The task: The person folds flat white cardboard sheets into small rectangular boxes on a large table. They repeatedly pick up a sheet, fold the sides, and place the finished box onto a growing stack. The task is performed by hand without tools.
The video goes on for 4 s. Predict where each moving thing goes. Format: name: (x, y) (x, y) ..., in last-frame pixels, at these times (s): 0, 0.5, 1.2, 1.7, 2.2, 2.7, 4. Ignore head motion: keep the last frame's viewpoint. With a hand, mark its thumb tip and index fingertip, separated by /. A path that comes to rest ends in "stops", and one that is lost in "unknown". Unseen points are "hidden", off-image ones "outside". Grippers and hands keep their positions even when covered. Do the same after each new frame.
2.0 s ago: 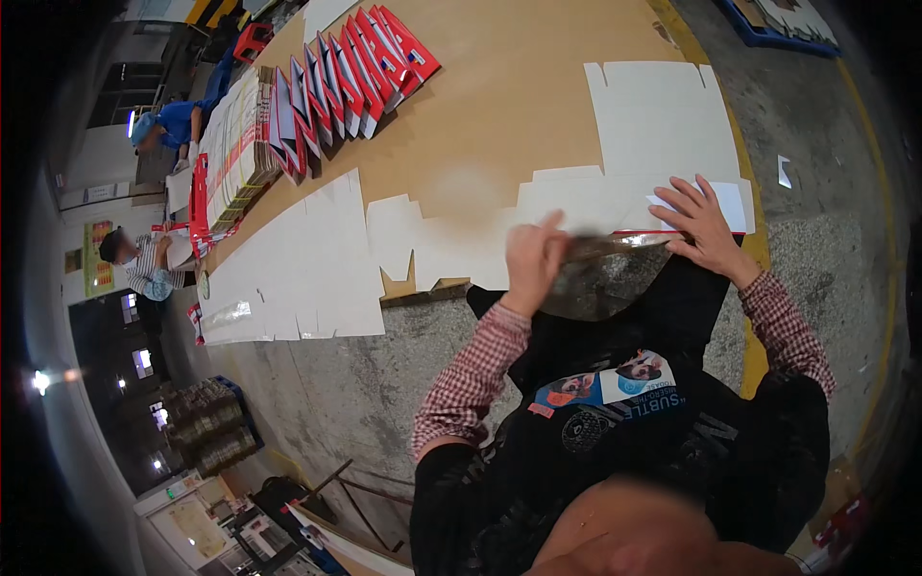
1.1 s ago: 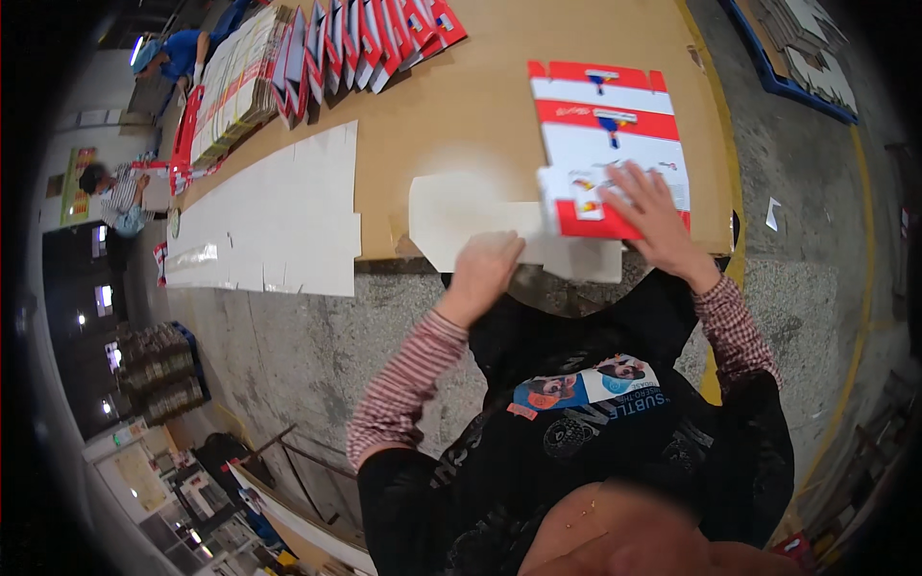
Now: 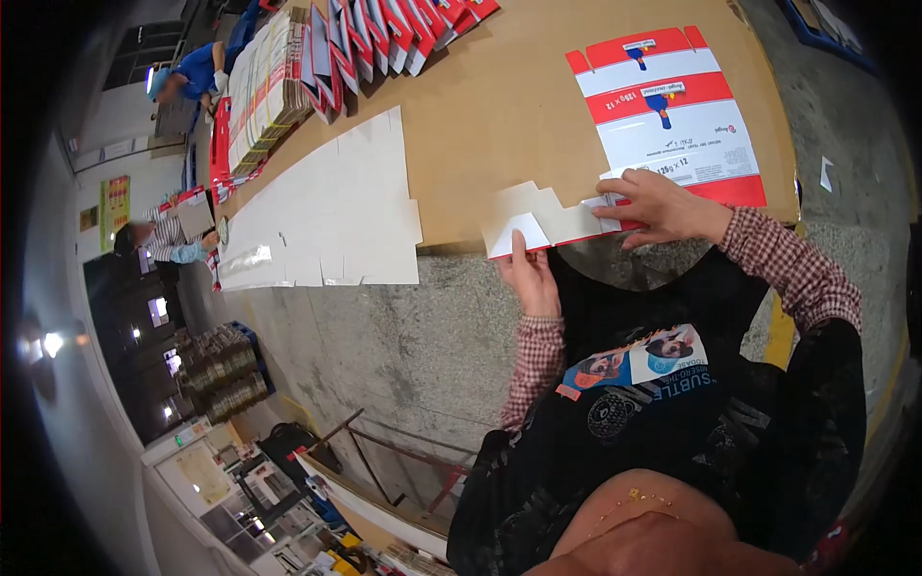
red and white cardboard box blank: (655, 144) (669, 133) (664, 132) (604, 84) outside outside outside
red and white cardboard box blank: hidden hidden hidden (352, 200) (356, 189) (499, 154) (668, 155)
left hand: (515, 234)/(504, 229) (627, 231)/(594, 158) (611, 191)/(612, 157) (592, 207)/(566, 168) (423, 269)/(403, 256) (647, 255)/(645, 203) (632, 193)/(633, 167)
right hand: (631, 247)/(602, 213) (663, 216)/(635, 171) (717, 179)/(723, 146) (676, 174)/(666, 142) outside (665, 216)/(639, 202) (751, 202)/(746, 154)

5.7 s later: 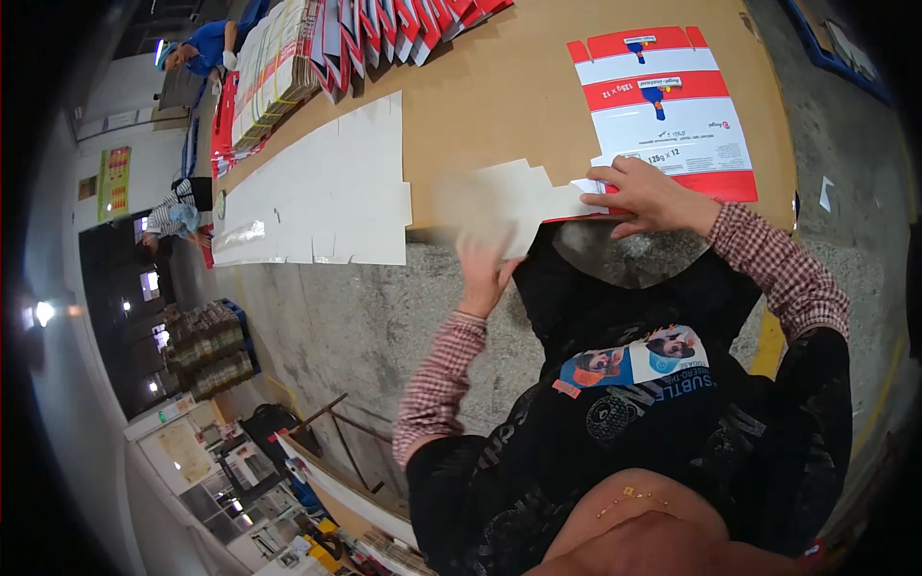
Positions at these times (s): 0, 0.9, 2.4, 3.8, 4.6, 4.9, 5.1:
red and white cardboard box blank: (641, 141) (670, 133) (652, 78) outside stops
red and white cardboard box blank: (350, 187) (350, 187) (350, 187) (680, 149) (693, 167) (738, 181) (686, 133)
left hand: (514, 256)/(507, 222) (570, 200)/(537, 179) (598, 178)/(576, 145) (668, 220)/(676, 191) (672, 220)/(689, 191) (722, 283)/(735, 212) (677, 270)/(683, 208)
right hand: (619, 235)/(590, 200) (624, 233)/(596, 202) (659, 171)/(658, 146) (785, 226)/(786, 214) (731, 225)/(739, 172) (818, 227)/(822, 203) (714, 199)/(709, 150)

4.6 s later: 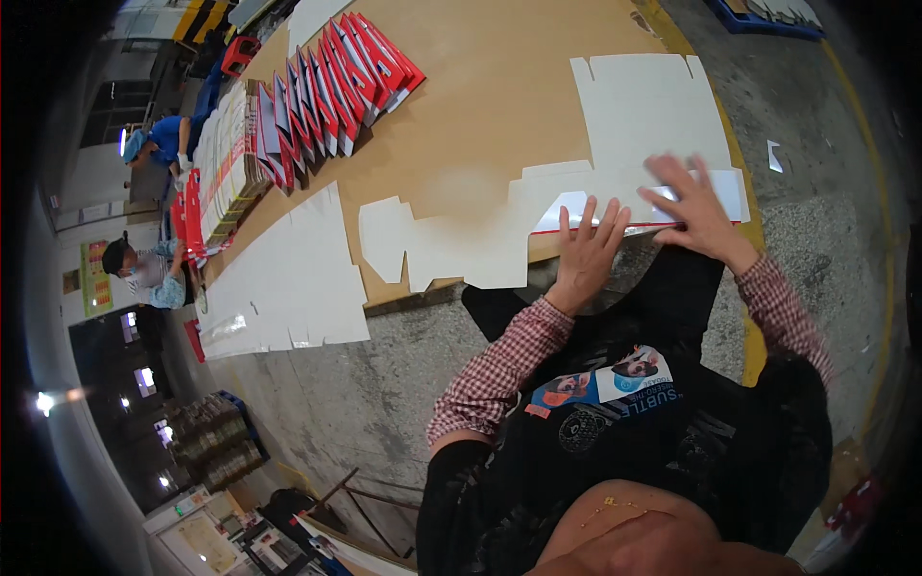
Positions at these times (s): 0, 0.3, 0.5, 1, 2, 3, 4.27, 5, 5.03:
red and white cardboard box blank: (605, 187) (649, 187) (589, 157) (560, 168) (574, 175) (578, 183) (596, 163) (600, 116) (586, 110)
left hand: (607, 240)/(615, 209) (669, 286)/(664, 214) (623, 286)/(612, 227) (509, 242)/(502, 229) (504, 246)/(487, 249) (466, 297)/(438, 292) (562, 236)/(541, 191) (546, 210)/(526, 175) (554, 206)/(527, 172)
right hand: (664, 228)/(658, 175) (753, 199)/(753, 173) (638, 210)/(618, 166) (600, 233)/(576, 175) (622, 219)/(597, 185) (569, 274)/(531, 249) (595, 263)/(568, 207) (606, 195)/(613, 168) (581, 202)/(594, 170)

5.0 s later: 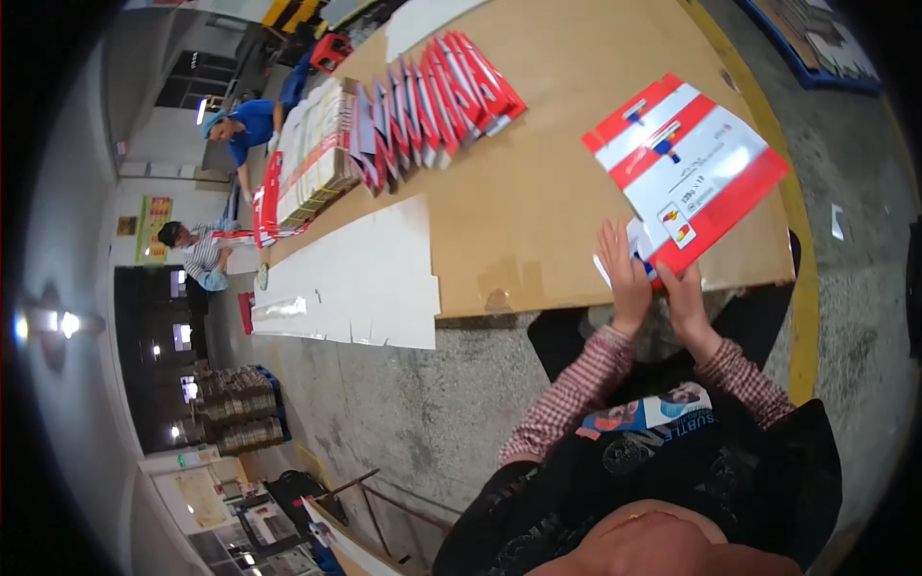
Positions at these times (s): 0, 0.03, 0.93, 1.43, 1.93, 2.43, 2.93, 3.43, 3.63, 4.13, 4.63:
red and white cardboard box blank: (680, 173) (669, 166) (467, 88) (452, 112) stops
red and white cardboard box blank: (382, 276) (382, 276) (373, 281) (408, 279) (655, 249) (664, 250) (667, 250) (637, 233) (668, 249) (630, 234) (640, 228)
left hand: (623, 259)/(609, 223) (631, 256)/(610, 221) (418, 348)/(414, 335) (469, 333)/(471, 315) (659, 300)/(664, 270) (647, 321)/(658, 277) (668, 312)/(682, 271) (637, 325)/(635, 289) (589, 308)/(585, 301) (564, 306)/(557, 295) (513, 321)/(486, 322)
right hand: (679, 251)/(688, 224) (657, 255)/(671, 225) (454, 95)/(469, 73) (534, 279)/(487, 243) (772, 275)/(771, 253) (708, 289)/(708, 234) (774, 247)/(794, 209) (682, 273)/(659, 229) (694, 267)/(689, 207) (636, 293)/(625, 261) (621, 321)/(594, 295)

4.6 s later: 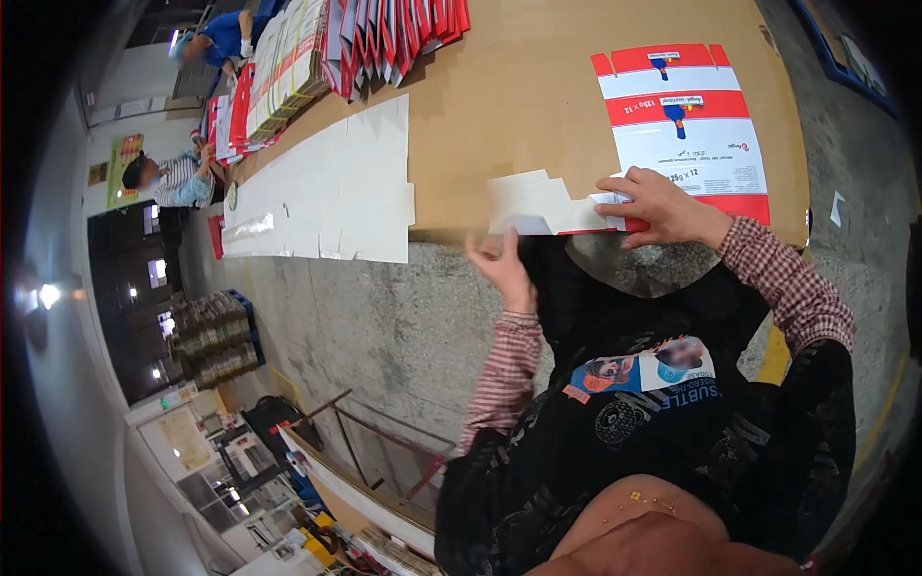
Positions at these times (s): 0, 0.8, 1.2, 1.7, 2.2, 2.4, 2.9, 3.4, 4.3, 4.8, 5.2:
red and white cardboard box blank: (666, 151) (682, 141) (680, 144) (690, 124) (576, 60) outside (472, 1) stops
red and white cardboard box blank: (353, 187) (353, 187) (353, 187) (353, 187) (353, 187) (353, 187) (476, 166) (701, 169) (705, 176) (756, 188) (661, 143)
left hand: (507, 228)/(475, 226) (635, 223)/(609, 152) (632, 199)/(627, 156) (638, 188)/(640, 160) (432, 238)/(405, 226) (423, 239)/(396, 227) (565, 244)/(570, 230) (686, 211)/(684, 202) (661, 207)/(654, 173) (727, 304)/(749, 219) (585, 231)/(581, 216)
right hand: (629, 246)/(604, 211) (667, 222)/(647, 176) (658, 233)/(646, 186) (753, 197)/(752, 177) (662, 32)/(642, 13) outside (609, 202)/(580, 180) (793, 224)/(797, 205) (752, 221)/(753, 182) (821, 246)/(824, 208) (700, 207)/(697, 147)

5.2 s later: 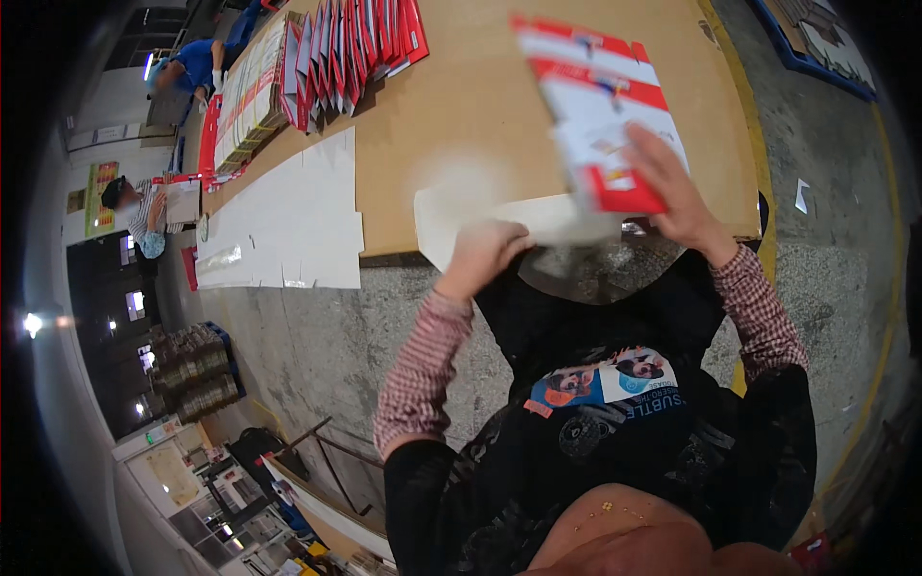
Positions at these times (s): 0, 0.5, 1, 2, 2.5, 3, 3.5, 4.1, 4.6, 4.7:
red and white cardboard box blank: (591, 151) (589, 155) (578, 172) (604, 150) (608, 151) (592, 96) outside (420, 30) stops
red and white cardboard box blank: (305, 219) (305, 219) (305, 219) (305, 219) (305, 219) (305, 219) (305, 219) (511, 193) (612, 182) (615, 183)
left hand: (525, 245)/(521, 231) (492, 222)/(480, 223) (474, 280)/(463, 247) (570, 235)/(536, 173) (557, 211)/(549, 173) (558, 207)/(557, 170) (369, 274)/(349, 265) (601, 281)/(604, 232) (614, 235)/(629, 202) (606, 245)/(626, 212)
right hand: (633, 209)/(621, 150) (617, 216)/(613, 186) (565, 257)/(541, 221) (596, 235)/(573, 189) (607, 227)/(597, 186) (604, 195)/(610, 160) outside (651, 236)/(637, 214) (719, 203)/(724, 173) (697, 210)/(691, 182)

